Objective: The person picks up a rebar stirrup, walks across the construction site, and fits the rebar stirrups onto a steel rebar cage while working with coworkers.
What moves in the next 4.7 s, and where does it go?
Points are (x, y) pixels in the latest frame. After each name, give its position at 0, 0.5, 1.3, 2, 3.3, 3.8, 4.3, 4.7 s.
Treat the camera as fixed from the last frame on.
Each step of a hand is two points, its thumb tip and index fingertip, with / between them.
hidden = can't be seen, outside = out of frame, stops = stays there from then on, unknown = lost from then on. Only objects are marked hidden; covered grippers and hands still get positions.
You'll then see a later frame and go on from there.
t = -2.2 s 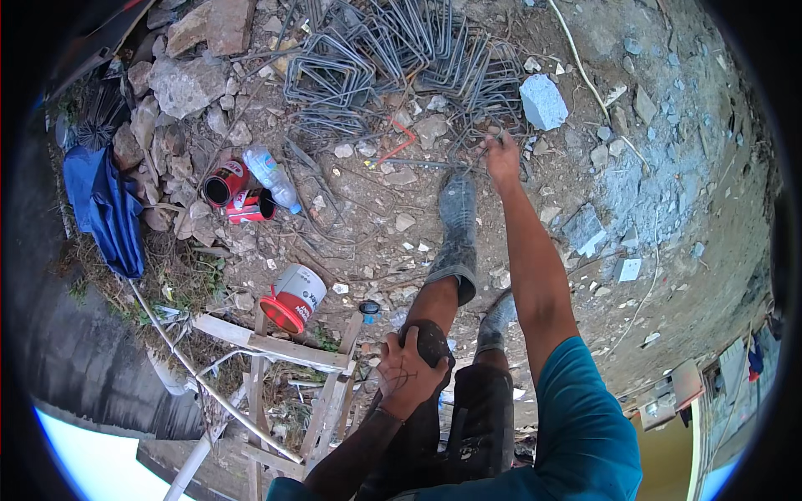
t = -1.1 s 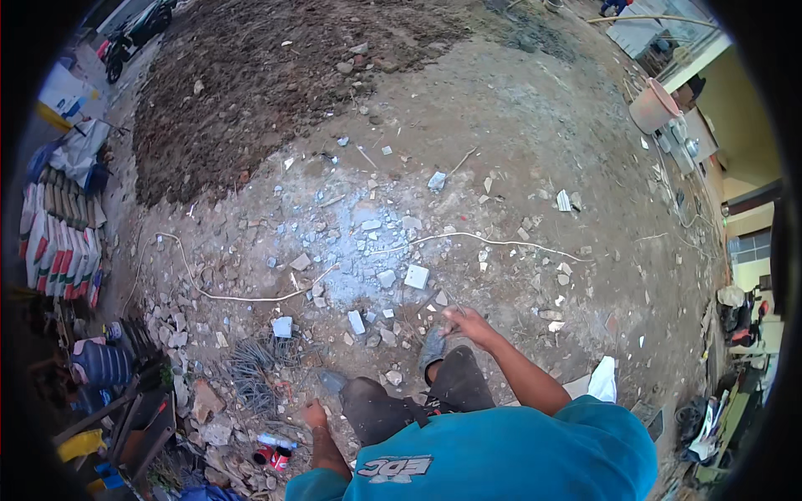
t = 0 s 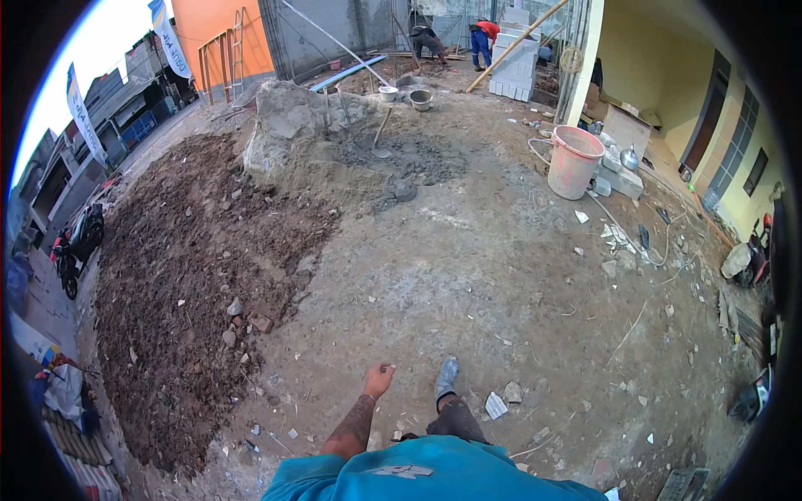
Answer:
rectangular steel rebar stirrup: (525, 369) (530, 241) (509, 128) (467, 84) (450, 52) (489, 73) (473, 59) (463, 50)
left hand: (393, 364)/(388, 362) (392, 319)/(387, 324) (501, 133)/(506, 121) (473, 88)/(466, 86) (441, 73)/(440, 77) (423, 79)/(422, 81) (435, 53)/(434, 55) (428, 66)/(427, 68)
right hand: (510, 461)/(518, 459) (539, 229)/(534, 237) (519, 125)/(515, 129) (466, 82)/(464, 82) (447, 50)/(451, 50) (489, 71)/(490, 72) (476, 74)/(475, 76) (460, 51)/(461, 53)

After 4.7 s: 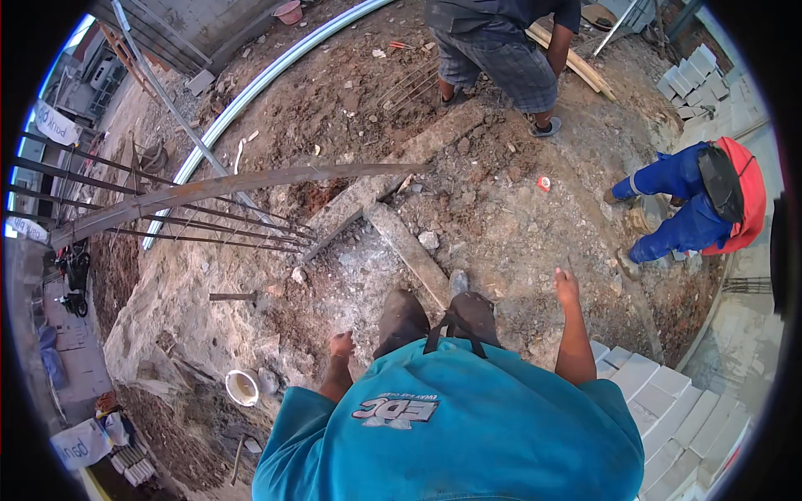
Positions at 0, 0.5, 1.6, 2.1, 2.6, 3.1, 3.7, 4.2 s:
rectangular steel rebar stirrup: (569, 271) (428, 185) (368, 48) (362, 26) (359, 11) outside hidden hidden
left hand: (354, 335)/(351, 336) (374, 243)/(377, 252) (322, 86)/(323, 93) (288, 116)/(287, 123) (266, 73)/(267, 75) (284, 45)/(284, 49) (309, 10)/(307, 12) outside
right hand: (555, 272)/(552, 280) (440, 187)/(446, 189) (363, 45)/(371, 51) (401, 84)/(405, 86) (352, 42)/(355, 47) (348, 1)/(349, 9) (334, 27)/(335, 37) (362, 18)/(360, 22)

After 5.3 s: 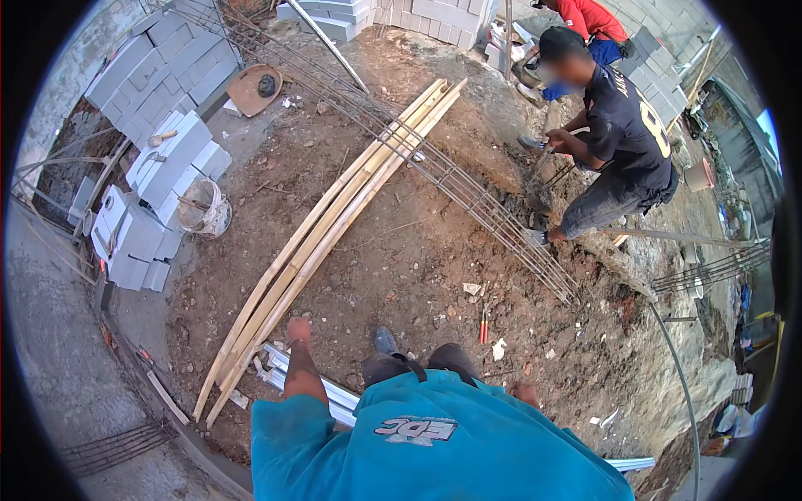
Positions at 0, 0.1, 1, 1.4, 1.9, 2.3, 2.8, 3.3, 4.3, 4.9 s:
rectangular steel rebar stirrup: hidden hidden hidden (502, 340) (495, 374) (530, 265) (521, 262) (509, 271) (500, 311) (477, 260)
left hand: (309, 314)/(307, 321) (322, 296)/(321, 302) (321, 303)/(316, 307) (345, 352)/(342, 353) (350, 299)/(346, 303) (480, 260)/(472, 242) (505, 274)/(518, 225) (495, 281)/(505, 243) (401, 283)/(393, 283) (331, 246)/(326, 254)
right hand: (512, 391)/(513, 390) (509, 386)/(509, 386) (479, 385)/(484, 386) (494, 336)/(496, 353) (498, 383)/(502, 381) (548, 283)/(547, 276) (538, 271)/(531, 264) (506, 289)/(528, 259) (495, 323)/(499, 330) (469, 268)/(470, 278)

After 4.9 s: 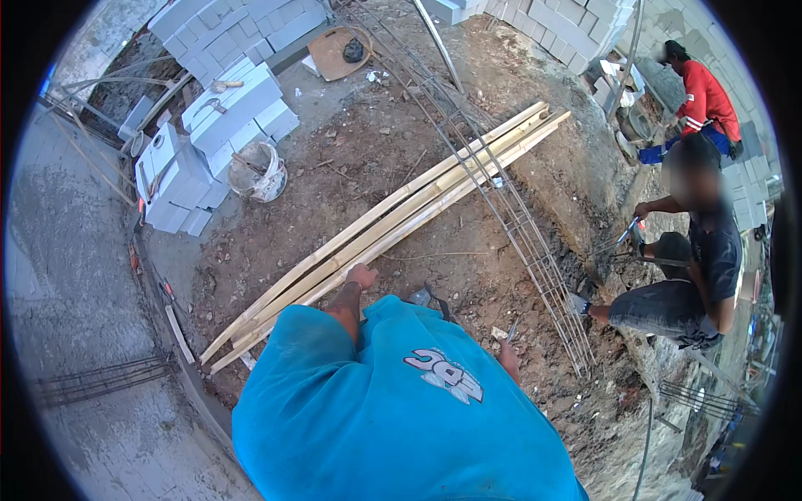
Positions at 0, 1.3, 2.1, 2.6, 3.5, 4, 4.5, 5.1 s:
rectangular steel rebar stirrup: (511, 333) (481, 379) (502, 344) (539, 295) stops
left hand: (376, 273)/(368, 276) (408, 274)/(401, 272) (446, 270)/(446, 260) (515, 254)/(522, 247) (520, 258)/(525, 245) (521, 257)/(524, 245) stops
right hand: (500, 340)/(498, 345) (467, 382)/(465, 390) (496, 347)/(507, 355) (528, 302)/(548, 305) (527, 301)/(544, 306) stops

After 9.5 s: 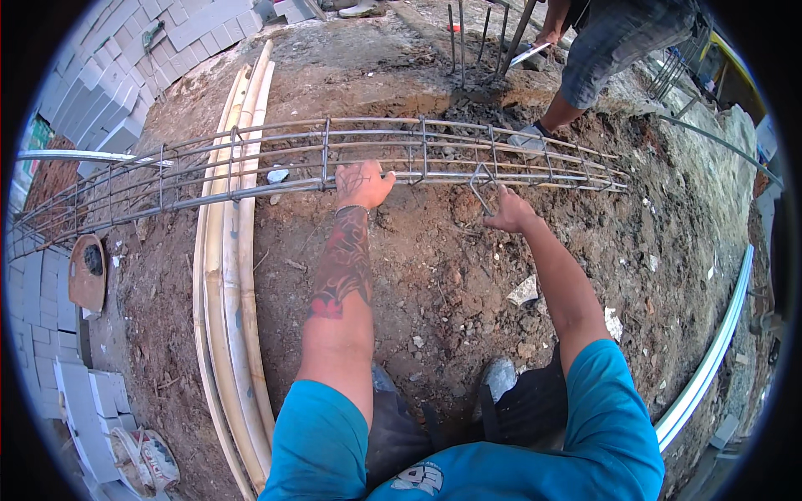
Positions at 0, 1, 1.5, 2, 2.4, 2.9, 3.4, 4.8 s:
right hand: (485, 222)/(506, 185) (485, 222)/(505, 185) (486, 222)/(505, 185) (486, 222)/(506, 186) (491, 205)/(511, 168) (491, 208)/(512, 175) stops

